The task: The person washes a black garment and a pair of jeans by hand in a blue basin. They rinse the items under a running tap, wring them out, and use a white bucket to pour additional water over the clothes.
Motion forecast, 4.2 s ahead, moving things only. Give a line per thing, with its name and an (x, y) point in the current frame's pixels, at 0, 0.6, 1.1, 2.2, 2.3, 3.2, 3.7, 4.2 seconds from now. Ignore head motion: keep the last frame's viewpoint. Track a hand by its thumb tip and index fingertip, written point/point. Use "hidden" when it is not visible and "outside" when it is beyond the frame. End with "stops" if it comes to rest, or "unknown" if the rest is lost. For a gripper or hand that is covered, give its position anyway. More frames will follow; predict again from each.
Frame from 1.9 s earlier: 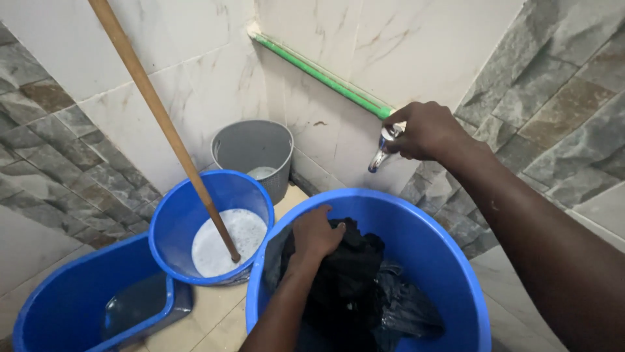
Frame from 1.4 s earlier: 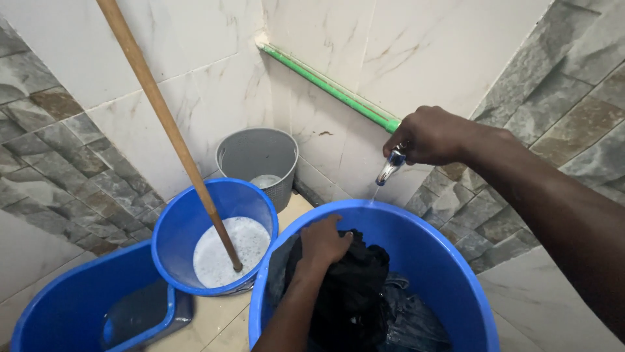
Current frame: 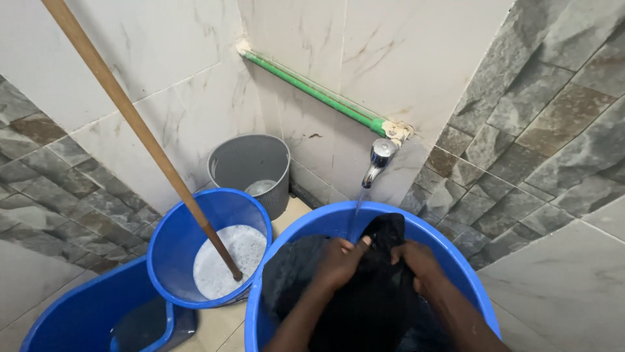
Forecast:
black garment: (371, 288) (368, 279) (355, 284) (360, 295) (358, 298) (361, 275) (370, 255) (366, 277)
left hand: (368, 238)/(355, 253) (347, 241)/(344, 236) (342, 234)/(332, 225) (363, 226)/(357, 240) (359, 210)/(357, 231) (362, 214)/(354, 221) (327, 215)/(332, 222) (347, 236)/(336, 230)
right hand: (394, 262)/(390, 249) (382, 231)/(410, 255) (372, 257)/(376, 251) (370, 239)/(367, 227) (364, 239)/(363, 225) (372, 212)/(373, 223) (422, 193)/(416, 192) (364, 226)/(375, 219)

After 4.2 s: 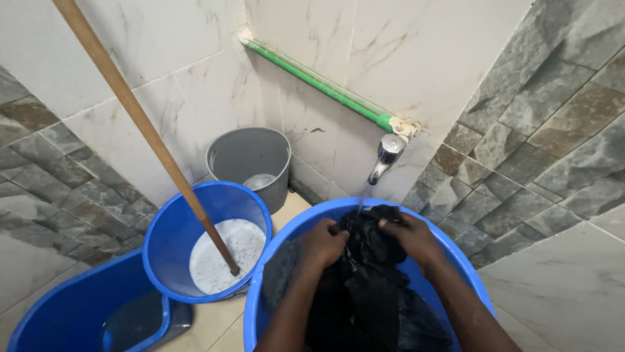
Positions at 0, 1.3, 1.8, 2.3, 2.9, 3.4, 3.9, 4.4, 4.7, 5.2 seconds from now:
black garment: (366, 274) outside outside outside outside outside outside outside outside outside
white bucket with black handle: hidden hidden hidden hidden (198, 235) (210, 241) (228, 216) (253, 226) (264, 197) (314, 244)
right hand: (366, 222)/(377, 216) (347, 243)/(364, 200) (347, 244)/(363, 201) (345, 244)/(363, 203) (352, 228)/(367, 203) (354, 221)/(367, 206) (361, 216)/(367, 209) (364, 215)/(369, 209) (367, 211)/(368, 209) (399, 208)/(392, 208)

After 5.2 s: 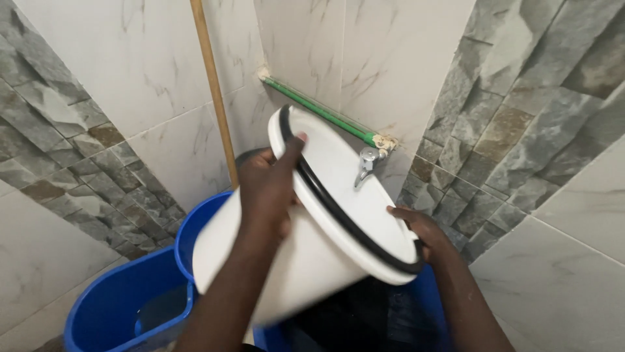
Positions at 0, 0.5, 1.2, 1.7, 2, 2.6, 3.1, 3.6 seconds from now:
white bucket with black handle: (308, 230) (342, 257) (331, 262) (328, 263) (315, 254) (248, 205) (254, 201) (251, 189)
left hand: (305, 135)/(307, 155) (284, 161)/(277, 171) (270, 189)/(265, 191) (256, 191)/(256, 193) (252, 180)/(245, 180) (288, 209)/(263, 199) (338, 239)/(320, 256) (327, 250)/(310, 262)
right hand: (385, 209)/(381, 211) (428, 207)/(420, 212) (400, 202)/(395, 207) (403, 196)/(401, 206) (403, 187)/(394, 197) (341, 216)/(340, 216) (341, 230)/(332, 233) (349, 226)/(332, 223)

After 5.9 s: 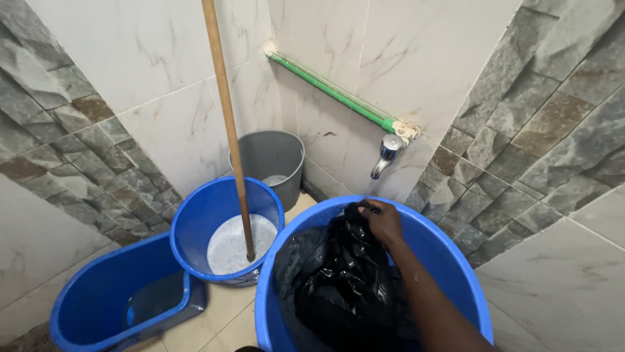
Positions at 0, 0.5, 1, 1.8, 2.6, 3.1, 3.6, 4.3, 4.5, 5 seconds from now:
black garment: (350, 279) (362, 247) (353, 200) (346, 208) (375, 187) (368, 179) (361, 168) (361, 148) (364, 113) (369, 146)
right hand: (357, 210)/(359, 203) (382, 190)/(384, 182) (364, 195)/(368, 184) (350, 234)/(367, 216) (418, 210)/(412, 203) (416, 201)/(408, 195) (375, 210)/(381, 207) (376, 228)/(390, 196) (357, 237)/(372, 199) (378, 201)/(395, 183)

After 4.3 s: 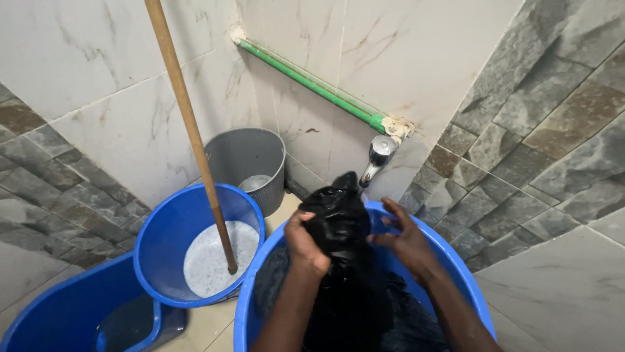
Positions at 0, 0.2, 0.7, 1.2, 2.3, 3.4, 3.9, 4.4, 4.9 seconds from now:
black garment: (344, 259) (334, 258) (366, 244) (333, 236) (356, 241) (367, 243) (383, 256) (377, 269) (371, 266)
left hand: (314, 213)/(324, 202) (307, 217)/(329, 196) (346, 199)/(336, 210) (309, 218)/(313, 212) (334, 221)/(356, 219) (343, 214)/(366, 205) (325, 231)/(322, 189) (367, 239)/(354, 225) (347, 221)/(353, 223)
right hand: (369, 239)/(383, 200) (348, 253)/(363, 205) (370, 210)/(389, 187) (354, 227)/(376, 191) (385, 204)/(375, 203) (361, 249)/(372, 208) (430, 252)/(424, 231) (383, 216)/(396, 202) (385, 220)/(390, 228)

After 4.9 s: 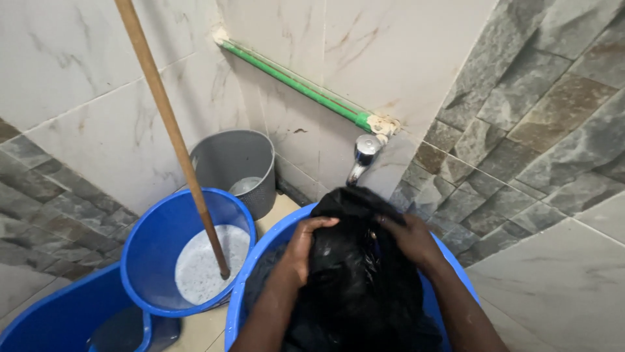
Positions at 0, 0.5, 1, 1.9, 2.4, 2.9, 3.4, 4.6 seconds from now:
black garment: (359, 269) (361, 276) (354, 277) (343, 275) (341, 265) (334, 275) (336, 278) (351, 272)
left hand: (333, 224)/(340, 226) (336, 231)/(330, 226) (328, 224)/(336, 219) (320, 204)/(334, 213) (315, 196)/(330, 206) (318, 220)/(302, 213) (316, 235)/(320, 206) (384, 249)/(353, 204)
right hand: (372, 222)/(377, 229) (367, 211)/(371, 196) (371, 212)/(385, 210) (354, 208)/(359, 204) (346, 210)/(360, 189) (352, 302)/(388, 260) (357, 289)/(379, 266) (368, 196)/(370, 200)

